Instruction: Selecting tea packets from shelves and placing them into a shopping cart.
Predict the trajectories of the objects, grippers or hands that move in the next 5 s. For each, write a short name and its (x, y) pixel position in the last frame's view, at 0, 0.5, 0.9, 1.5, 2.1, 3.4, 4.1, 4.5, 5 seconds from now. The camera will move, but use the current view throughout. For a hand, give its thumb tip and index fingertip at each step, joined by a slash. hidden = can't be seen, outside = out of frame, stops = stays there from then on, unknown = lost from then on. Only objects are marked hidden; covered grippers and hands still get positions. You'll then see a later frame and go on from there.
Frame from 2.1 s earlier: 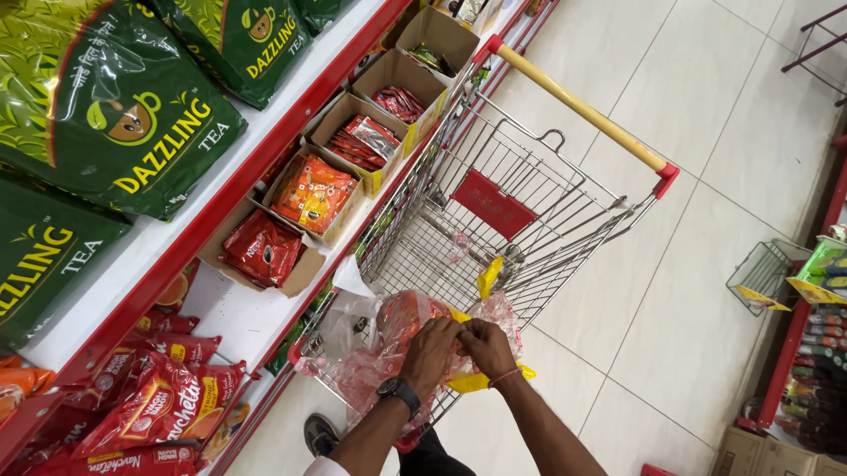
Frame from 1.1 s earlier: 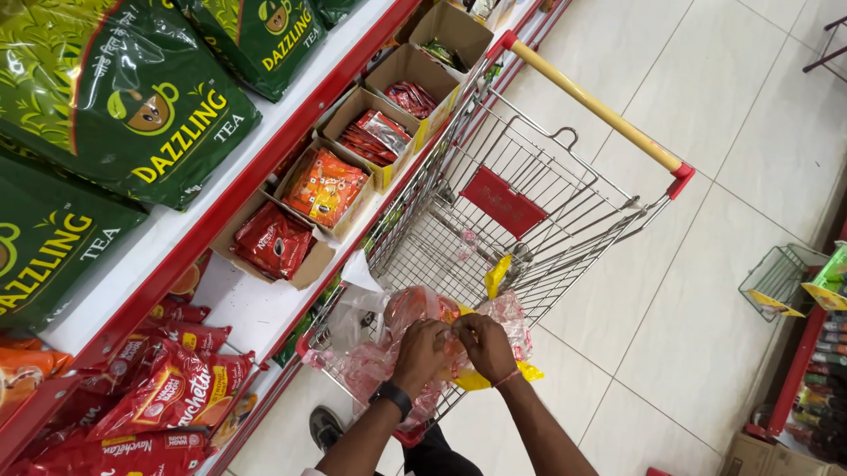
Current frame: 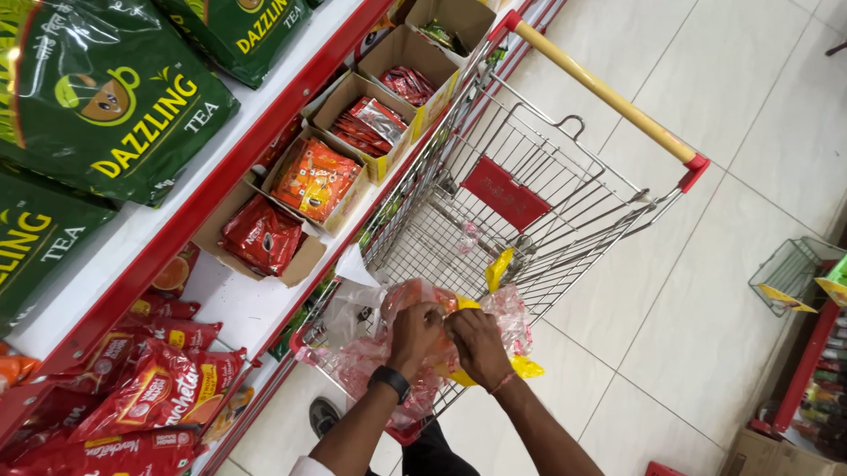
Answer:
orange Wagh Bakri tea packet: hidden (443, 321) (443, 321) (443, 321) (443, 321) (412, 413) outside outside outside
clear plastic wrapping bag with yellow tape: (421, 317) (430, 320) (421, 322) (418, 314) (419, 314) (435, 301) stops
torn piece of plastic with yellow tape: (466, 304) (496, 297) (556, 223) (408, 263) (408, 263) (408, 263) hidden hidden hidden
left hand: (437, 312)/(439, 311) (419, 321)/(422, 313) (405, 358)/(410, 343) (438, 355)/(439, 342) (418, 302)/(419, 291) (376, 370)/(396, 334) outside outside outside
right hand: (452, 335)/(449, 330) (523, 284)/(522, 283) (605, 227)/(605, 224) (460, 347)/(456, 324) (441, 368)/(440, 363) (453, 450)/(451, 409) outside/(336, 475) outside outside

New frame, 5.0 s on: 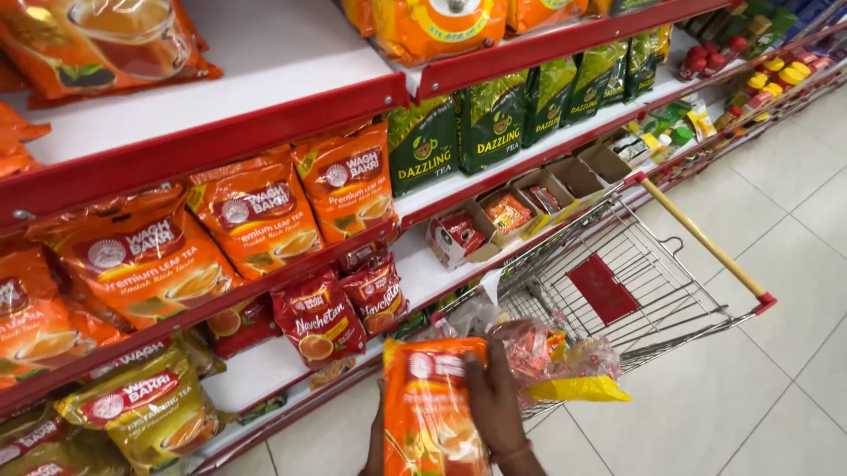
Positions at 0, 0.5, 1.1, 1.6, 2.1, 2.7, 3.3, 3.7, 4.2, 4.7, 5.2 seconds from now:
orange Wagh Bakri tea packet: (434, 410) (392, 403) (390, 403) (405, 382) (398, 375) (392, 391) (376, 384) (361, 403) (340, 420) (337, 425) (351, 431)
left hand: (376, 368)/(424, 360) (343, 388)/(393, 366) (331, 390)/(381, 366) (399, 385)/(395, 366) (402, 400)/(394, 378) (390, 408)/(378, 390) (364, 395)/(359, 378) (339, 414)/(338, 393) (321, 429)/(320, 406) (319, 438)/(320, 407) (335, 442)/(336, 409)
right hand: (479, 356)/(474, 347) (393, 427)/(399, 364) (383, 422)/(393, 363) (426, 374)/(430, 351) (433, 284)/(434, 285) (433, 291)/(438, 287) (428, 341)/(419, 334) (414, 372)/(408, 370) (388, 392)/(380, 384) (405, 377)/(395, 373) (375, 367)/(368, 357)

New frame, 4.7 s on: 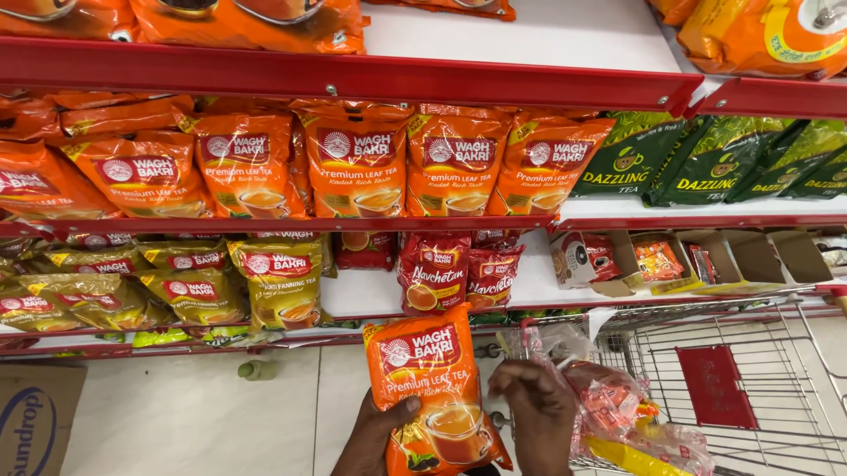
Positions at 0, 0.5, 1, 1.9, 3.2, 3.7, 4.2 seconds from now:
left hand: (418, 400)/(419, 367) (428, 410)/(429, 375) (447, 410)/(442, 366) (446, 411)/(437, 367) unknown
right hand: (508, 384)/(501, 375) (484, 359)/(481, 346) (482, 374)/(480, 363) (434, 378)/(429, 368) (530, 301)/(532, 300) (533, 298)/(538, 293) (460, 398)/(480, 352)

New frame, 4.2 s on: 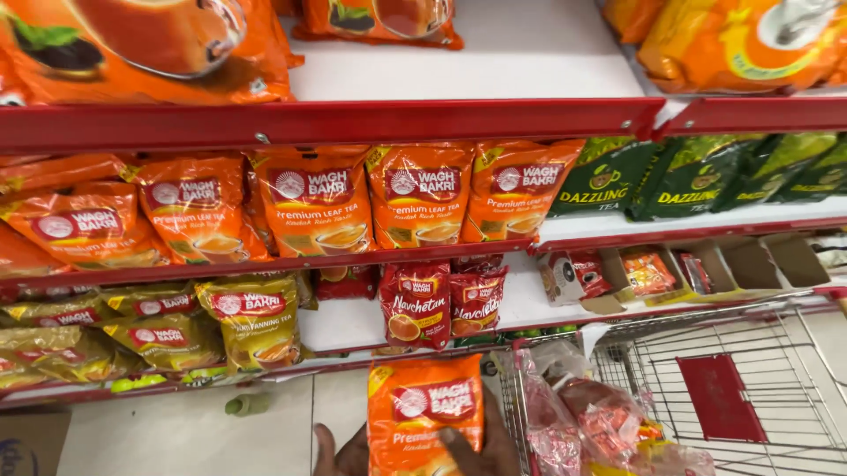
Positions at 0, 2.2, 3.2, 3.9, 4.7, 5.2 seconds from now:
orange Wagh Bakri tea packet: (425, 420) (396, 378) outside outside hidden hidden
right hand: (445, 425)/(466, 375) (431, 419)/(442, 343) outside (429, 77)/outside outside (618, 456)/(616, 461)

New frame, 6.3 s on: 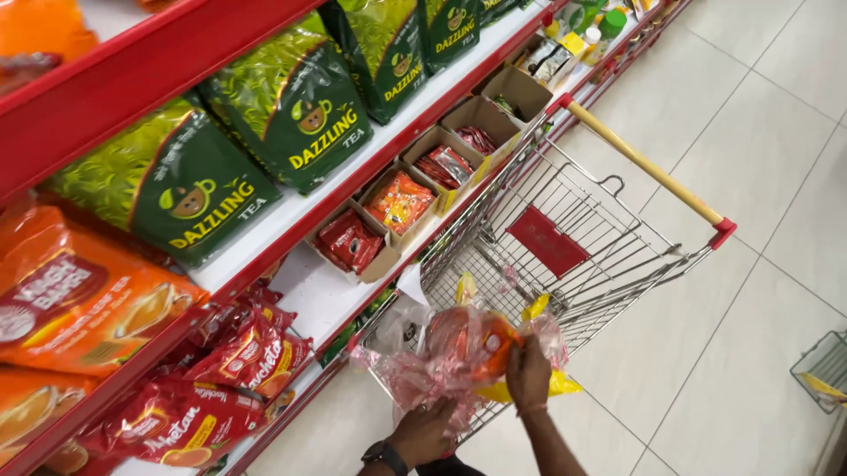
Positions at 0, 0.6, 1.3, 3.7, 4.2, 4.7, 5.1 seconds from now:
orange Wagh Bakri tea packet: (476, 344) (467, 352) (498, 367) outside outside outside outside
clear plastic wrapping bag with yellow tape: (455, 350) (451, 356) (456, 354) (479, 326) stops
left hand: (448, 441)/(451, 396) (450, 432)/(450, 390) (452, 394)/(456, 385) unknown
right hand: (518, 344)/(522, 346) (507, 361)/(510, 359) (540, 347)/(540, 354) outside outside outside (293, 416)/(292, 406)

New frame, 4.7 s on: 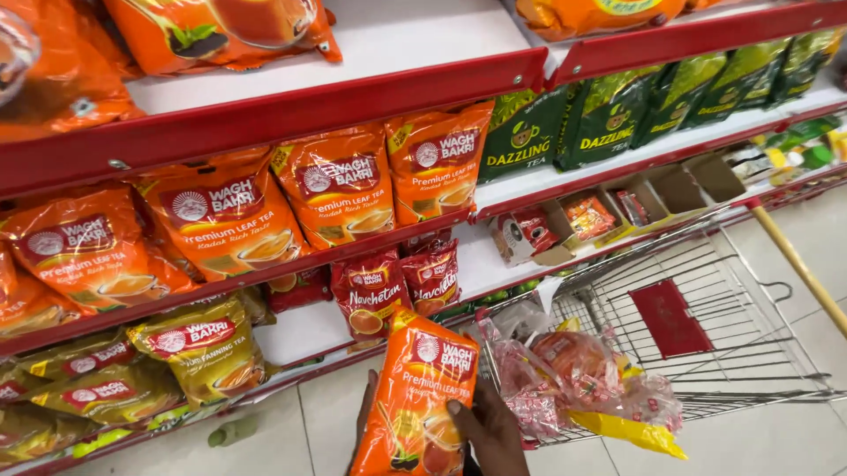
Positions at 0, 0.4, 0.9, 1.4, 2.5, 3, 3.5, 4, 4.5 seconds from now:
orange Wagh Bakri tea packet: (417, 401) (431, 380) (423, 379) (411, 372) (392, 402) (391, 413) (390, 424) stops
right hand: (452, 406)/(456, 376) (478, 333)/(472, 327) (475, 283)/(479, 285) (474, 283)/(481, 279) (453, 377)/(441, 367) (452, 395)/(439, 383) (455, 384)/(439, 370) (391, 425)/(360, 398) (396, 417)/(364, 394)

